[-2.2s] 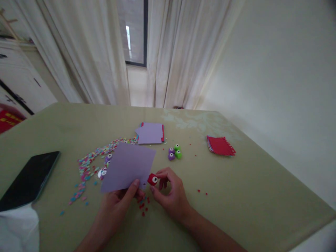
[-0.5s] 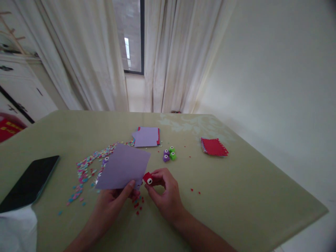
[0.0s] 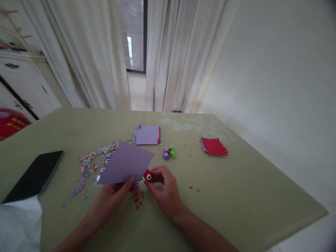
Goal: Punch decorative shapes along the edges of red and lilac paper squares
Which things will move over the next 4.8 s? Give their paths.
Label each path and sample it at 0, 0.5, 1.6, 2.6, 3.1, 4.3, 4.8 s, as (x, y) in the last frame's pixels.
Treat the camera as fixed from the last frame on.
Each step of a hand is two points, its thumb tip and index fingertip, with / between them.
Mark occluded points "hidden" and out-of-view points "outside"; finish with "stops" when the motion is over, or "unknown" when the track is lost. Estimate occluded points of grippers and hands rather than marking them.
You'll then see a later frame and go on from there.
lilac paper square: (127, 164) (127, 164) (135, 166) (137, 166) (139, 167) stops
red craft punch: (148, 176) (147, 177) (145, 181) (146, 182) (147, 185) stops
left hand: (137, 178)/(136, 187) (137, 177)/(136, 183) (141, 181)/(137, 196) (140, 184)/(139, 191) (141, 184)/(143, 187) (141, 183)/(143, 183) (143, 184)/(144, 187)
right hand: (145, 183)/(150, 176) (145, 184)/(149, 176) (142, 182)/(145, 176) (143, 182)/(142, 190) (141, 188)/(139, 188) (143, 187)/(142, 182) (141, 187)/(142, 185)

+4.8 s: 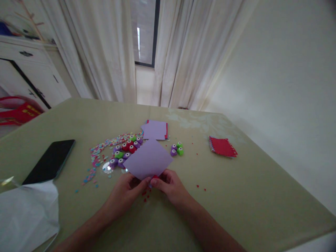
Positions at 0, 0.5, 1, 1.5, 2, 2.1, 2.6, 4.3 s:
lilac paper square: (149, 160) (141, 153) (132, 147) (98, 136) (116, 143) (120, 145) (132, 151) (129, 168)
red craft punch: (154, 179) (152, 181) (168, 165) (168, 162) (168, 158) stops
purple craft punch: hidden hidden hidden hidden (141, 171) (145, 171) (151, 174) (153, 169)
left hand: (151, 178)/(152, 181) (146, 171)/(142, 178) (137, 165)/(135, 171) (113, 150)/(114, 158) (128, 159)/(128, 168) (131, 160)/(130, 171) (139, 166)/(138, 174) (139, 179)/(134, 177)
right hand: (151, 181)/(150, 179) (147, 187)/(146, 181) (164, 166)/(164, 165) (151, 162)/(149, 155) (142, 171)/(141, 169) (146, 176)/(144, 172) (150, 173)/(149, 170) (151, 170)/(151, 166)

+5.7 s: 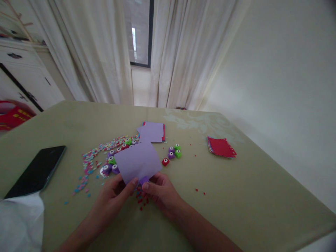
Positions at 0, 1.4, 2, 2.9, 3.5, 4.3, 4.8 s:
lilac paper square: (138, 162) (131, 162) (124, 159) (114, 154) (131, 161) (131, 163) (135, 165)
purple craft punch: (144, 181) (143, 186) hidden hidden (158, 164) stops
purple craft punch: (115, 169) (115, 169) (115, 169) (150, 165) (151, 173) (148, 174) (148, 177)
right hand: (142, 187)/(139, 179) (138, 191)/(138, 186) (155, 171)/(152, 164) (150, 168)/(147, 161) (147, 177)/(148, 169) (145, 179)/(153, 172) (148, 173)/(150, 173)

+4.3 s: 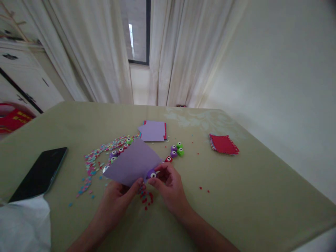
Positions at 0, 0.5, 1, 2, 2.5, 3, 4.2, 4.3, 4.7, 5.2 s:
lilac paper square: (133, 163) (137, 165) (140, 164) (139, 165) (139, 165) (126, 159) (93, 149) (90, 148) (126, 157) (127, 160)
purple craft punch: (152, 174) (152, 177) (151, 179) (150, 181) (150, 181) (154, 176) (165, 164) stops
purple craft punch: hidden (109, 170) (109, 170) (109, 170) (109, 170) hidden hidden hidden (146, 172) (149, 173)
left hand: (143, 179)/(143, 181) (146, 181)/(145, 185) (145, 182)/(144, 187) (145, 181)/(145, 185) (147, 181)/(146, 185) (138, 174)/(139, 182) unknown
right hand: (148, 178)/(156, 172) (151, 173)/(153, 172) (150, 173)/(149, 182) (149, 175)/(147, 179) (148, 176)/(146, 179) (155, 168)/(150, 170) (111, 176)/(108, 170) (119, 179)/(116, 173) (145, 178)/(149, 169) (142, 180)/(153, 171)

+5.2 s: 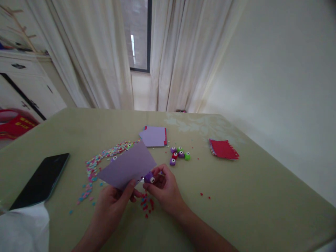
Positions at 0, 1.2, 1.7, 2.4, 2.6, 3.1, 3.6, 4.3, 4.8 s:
lilac paper square: (128, 166) (130, 168) (134, 168) (134, 168) (135, 168) (137, 167) (137, 169) (136, 171) (120, 165)
left hand: (138, 180)/(138, 193) (140, 181)/(139, 192) (141, 182)/(141, 192) (141, 183)/(141, 192) (141, 184)/(142, 194) (143, 185)/(142, 194) (142, 186)/(142, 191) (143, 185)/(140, 188) (132, 176)/(132, 189)
right hand: (143, 186)/(154, 176) (145, 185)/(153, 177) (147, 178)/(160, 168) (146, 182)/(147, 179) (151, 174)/(151, 180) (148, 177)/(150, 184) (148, 176)/(147, 183) (146, 178)/(147, 183) (150, 176)/(150, 176)

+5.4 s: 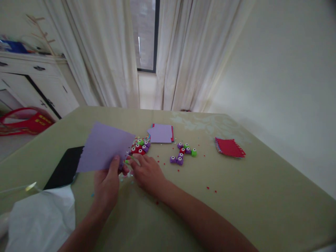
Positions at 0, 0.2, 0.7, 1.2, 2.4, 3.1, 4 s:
lilac paper square: (104, 148) (105, 148) (130, 155) (135, 158) (136, 161) (141, 163) (142, 163)
green craft punch: (128, 163) (136, 164) (160, 167) (166, 163) (163, 164) (164, 164) (166, 170)
left hand: (122, 156)/(123, 162) (124, 157)/(125, 172) (144, 168)/(140, 187) (149, 172)/(145, 188) (151, 173)/(147, 189) (154, 176)/(149, 187) (151, 176)/(146, 183)
right hand: (133, 170)/(128, 161) (127, 171)/(128, 163) (156, 177)/(157, 168) (156, 172)/(166, 167) (155, 174)/(165, 168) (163, 168)/(168, 167) (159, 171)/(157, 172)

